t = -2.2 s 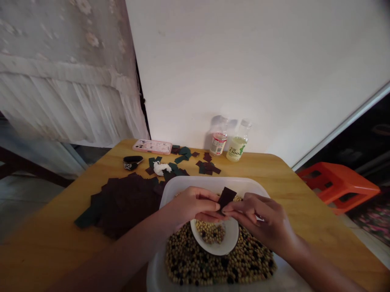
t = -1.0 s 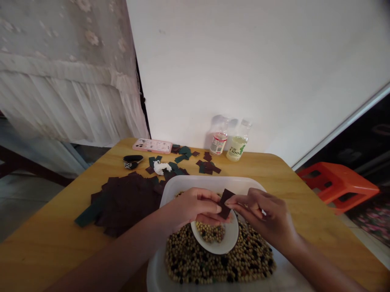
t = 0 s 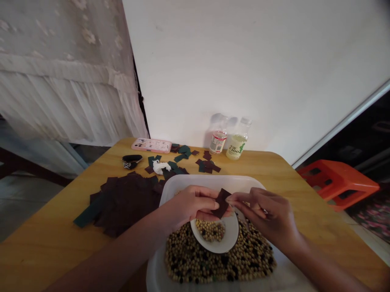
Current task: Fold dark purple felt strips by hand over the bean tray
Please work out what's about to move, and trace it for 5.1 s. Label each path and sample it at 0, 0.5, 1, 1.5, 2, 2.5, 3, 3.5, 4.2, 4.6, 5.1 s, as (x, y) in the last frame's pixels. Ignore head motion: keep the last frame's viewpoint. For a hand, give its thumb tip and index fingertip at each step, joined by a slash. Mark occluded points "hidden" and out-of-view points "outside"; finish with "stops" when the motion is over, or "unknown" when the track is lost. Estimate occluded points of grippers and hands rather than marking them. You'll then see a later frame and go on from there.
dark purple felt strip: (221, 204) (219, 205) (218, 205) (220, 214) (223, 216) (219, 213) (217, 208) (217, 208) (218, 210) (223, 218) (219, 215)
left hand: (221, 207)/(228, 202) (222, 206)/(226, 200) (221, 205)/(227, 204) (224, 214)/(232, 211) (225, 216)/(232, 211) (223, 210)/(226, 206) (220, 205)/(224, 202) (221, 204)/(225, 202) (222, 206)/(224, 204) (224, 216)/(231, 215) (223, 212)/(229, 209)
right hand: (236, 205)/(238, 212) (233, 209)/(228, 204) (238, 203)/(246, 216) (234, 207)/(235, 212) (235, 205)/(256, 223) (235, 205)/(258, 224) (234, 206)/(260, 225) (234, 205)/(255, 224) (233, 207)/(231, 208) (234, 204)/(233, 209) (233, 206)/(256, 222)

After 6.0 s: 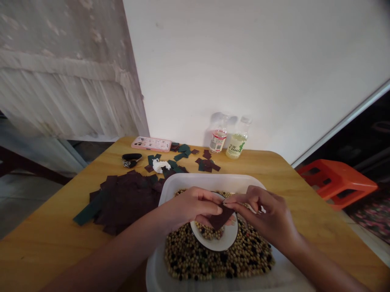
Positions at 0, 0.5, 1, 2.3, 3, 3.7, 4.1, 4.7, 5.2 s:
dark purple felt strip: (221, 216) (219, 210) (219, 206) (217, 209) (217, 196) (219, 197) (218, 196) (224, 199) (225, 198)
left hand: (224, 212)/(229, 208) (222, 207)/(226, 202) (221, 204)/(224, 200) (222, 204)/(224, 201) (222, 202)/(222, 200) (222, 200)/(224, 198) (221, 200)/(222, 198) (224, 202)/(224, 200) (222, 208)/(228, 202)
right hand: (233, 204)/(257, 217) (234, 204)/(257, 221) (234, 202)/(257, 220) (232, 208)/(255, 224) (232, 205)/(256, 222) (234, 203)/(259, 222) (233, 203)/(259, 220) (232, 203)/(255, 221) (233, 206)/(257, 225)

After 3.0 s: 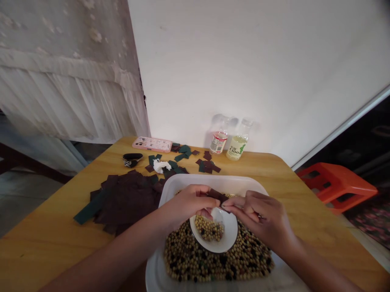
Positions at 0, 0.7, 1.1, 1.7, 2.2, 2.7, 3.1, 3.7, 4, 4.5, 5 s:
dark purple felt strip: (218, 198) (219, 199) (219, 198) (224, 201) (226, 200) (226, 203) (227, 203) (225, 206) (226, 207) (225, 207) (224, 202)
left hand: (223, 203)/(223, 202) (223, 201)/(224, 199) (222, 201)/(223, 199) (224, 203)/(225, 201) (223, 210)/(229, 204) (223, 210)/(230, 202) (224, 213)/(230, 201) (223, 212)/(229, 203) (224, 215)/(230, 206) (223, 211)/(229, 204) (220, 210)/(228, 202)

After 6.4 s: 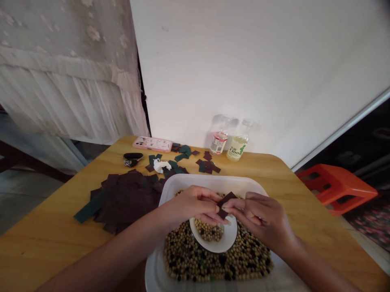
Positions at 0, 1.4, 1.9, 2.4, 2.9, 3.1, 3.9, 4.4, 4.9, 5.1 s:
dark purple felt strip: (225, 203) (225, 213) (224, 213) (224, 217) (223, 212) (222, 210) (222, 209) (223, 217) (219, 209) (221, 212)
left hand: (224, 212)/(227, 204) (224, 210)/(227, 205) (224, 209)/(225, 205) (224, 212)/(229, 209) (221, 207)/(225, 203) (221, 207)/(225, 202) (222, 206)/(228, 204) (224, 212)/(229, 210) (221, 204)/(226, 202) (222, 207)/(227, 206)
right hand: (232, 208)/(245, 225) (231, 204)/(252, 206) (234, 205)/(260, 221) (233, 206)/(261, 221) (233, 206)/(261, 222) (234, 205)/(262, 221) (235, 203)/(265, 218) (233, 207)/(258, 220) stops

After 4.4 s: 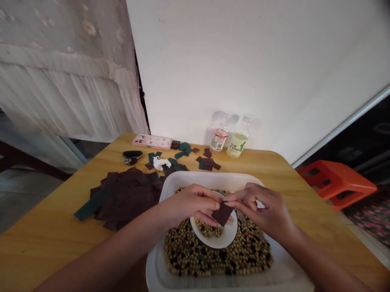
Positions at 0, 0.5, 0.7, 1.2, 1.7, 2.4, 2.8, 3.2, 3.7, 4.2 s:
dark purple felt strip: (223, 213) (219, 206) (221, 208) (219, 203) (220, 206) (219, 201) (221, 202) (225, 201) (225, 197) (225, 194)
left hand: (224, 209)/(229, 207) (221, 201)/(226, 199) (222, 204)/(227, 203) (220, 199)/(226, 197) (221, 201)/(227, 199) (218, 197)/(224, 195) (220, 198)/(224, 196) (224, 207)/(228, 196) (223, 203)/(226, 196) (222, 200)/(226, 193)

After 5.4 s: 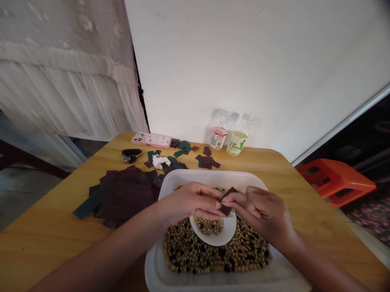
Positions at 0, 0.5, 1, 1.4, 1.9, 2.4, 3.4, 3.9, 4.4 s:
dark purple felt strip: (228, 201) (227, 204) (228, 201) (229, 189) (228, 196) (227, 191) (225, 198) stops
left hand: (223, 208)/(225, 200) (223, 208)/(227, 200) (224, 207)/(228, 197) (221, 194)/(223, 183) (222, 202)/(226, 191) (220, 194)/(221, 185) stops
right hand: (233, 200)/(259, 217) (234, 200)/(261, 217) (233, 201)/(258, 218) (234, 199)/(258, 217) (233, 201)/(259, 222) (232, 201)/(258, 220) (234, 201)/(260, 222) (236, 199)/(263, 219) (237, 197)/(267, 217)

